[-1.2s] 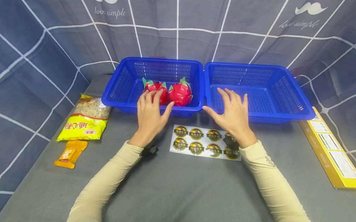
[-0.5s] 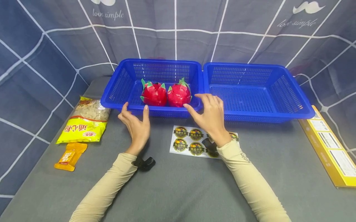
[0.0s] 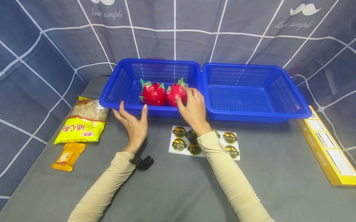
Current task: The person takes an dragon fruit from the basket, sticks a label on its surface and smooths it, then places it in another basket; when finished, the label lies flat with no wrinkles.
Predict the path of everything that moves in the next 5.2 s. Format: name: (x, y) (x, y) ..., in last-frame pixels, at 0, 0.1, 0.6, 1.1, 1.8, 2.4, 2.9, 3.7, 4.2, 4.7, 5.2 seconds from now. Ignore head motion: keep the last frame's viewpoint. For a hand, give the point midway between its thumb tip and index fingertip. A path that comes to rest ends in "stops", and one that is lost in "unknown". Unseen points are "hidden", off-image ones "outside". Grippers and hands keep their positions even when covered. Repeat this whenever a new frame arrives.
red dragon fruit with green tips: (176, 94) (176, 94) (176, 94) (176, 94) (177, 94) (177, 94) (177, 92) (179, 86) (185, 107) (193, 150) (196, 182)
right hand: (178, 92) (177, 89) (169, 85) (169, 87) (169, 91) (169, 90) (170, 85) (179, 80) (192, 106) (200, 156) (204, 187)

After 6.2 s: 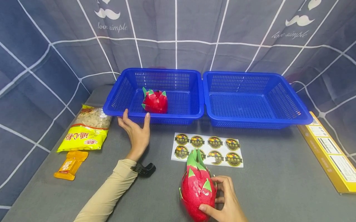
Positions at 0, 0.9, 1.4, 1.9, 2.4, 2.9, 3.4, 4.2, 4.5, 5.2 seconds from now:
round black and gold label: (215, 142) (215, 142) (215, 142) (215, 142) (215, 142) (214, 142) (214, 142) (221, 140) (225, 145) (214, 155)
left hand: (134, 112) (179, 141) unknown
right hand: (205, 193) (219, 177) (223, 158) (220, 139) (218, 141) (217, 142) (215, 143) (220, 139) (216, 143) (207, 156)

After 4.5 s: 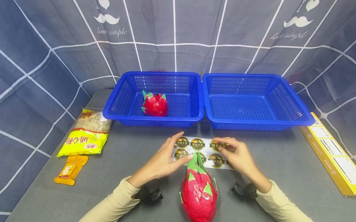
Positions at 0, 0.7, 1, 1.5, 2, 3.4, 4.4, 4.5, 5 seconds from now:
red dragon fruit with green tips: (199, 194) (200, 195) (200, 195) (197, 191) (194, 164) (194, 157) stops
round black and gold label: (225, 147) (214, 158) (213, 160) (216, 159) (217, 157) (211, 162) stops
left hand: (187, 146) (203, 175) (201, 175) (199, 172) (190, 149) (185, 146) (180, 148) stops
right hand: (216, 145) (208, 158) (206, 160) (211, 156) (214, 152) (203, 159) (205, 155) stops

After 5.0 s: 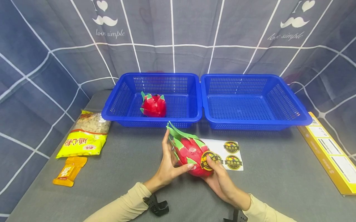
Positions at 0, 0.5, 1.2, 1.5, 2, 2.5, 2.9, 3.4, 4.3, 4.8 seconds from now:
red dragon fruit with green tips: (194, 156) (194, 156) (194, 155) (196, 158) (199, 164) (199, 166) (199, 168) (200, 173) (200, 175) (206, 171)
round black and gold label: (209, 160) (208, 160) (207, 159) (208, 164) (211, 174) (211, 176) (211, 182) (209, 189) (208, 193) (214, 188)
left hand: (179, 148) (178, 148) (178, 147) (180, 149) (184, 153) (185, 153) (185, 153) (188, 156) (194, 163) (194, 162)
right hand: (201, 155) (203, 152) (204, 151) (205, 152) (202, 155) (203, 155) (204, 156) (202, 164) (203, 170) (208, 166)

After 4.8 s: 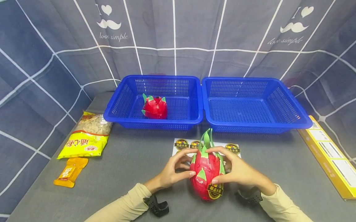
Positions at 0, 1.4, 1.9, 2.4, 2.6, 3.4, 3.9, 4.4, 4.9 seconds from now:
red dragon fruit with green tips: (207, 173) (234, 101) (232, 91) (228, 105) (225, 107) (222, 109) (226, 109) stops
round black and gold label: (215, 190) (237, 112) (233, 99) (229, 109) (225, 113) (223, 108) (232, 110) stops
left hand: (195, 164) (213, 130) (215, 116) (216, 115) (216, 115) (216, 115) (215, 117) (209, 134) (176, 132)
right hand: (209, 167) (239, 92) (232, 81) (224, 95) (220, 100) (218, 94) (224, 96) (227, 88) (212, 99)

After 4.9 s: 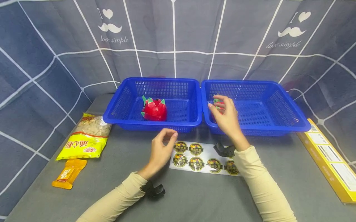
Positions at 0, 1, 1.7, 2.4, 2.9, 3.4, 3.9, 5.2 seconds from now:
left hand: (175, 134) (127, 119) stops
right hand: (211, 101) (181, 129) (154, 119) (146, 100) (143, 95) (148, 102) (149, 105) (145, 107)

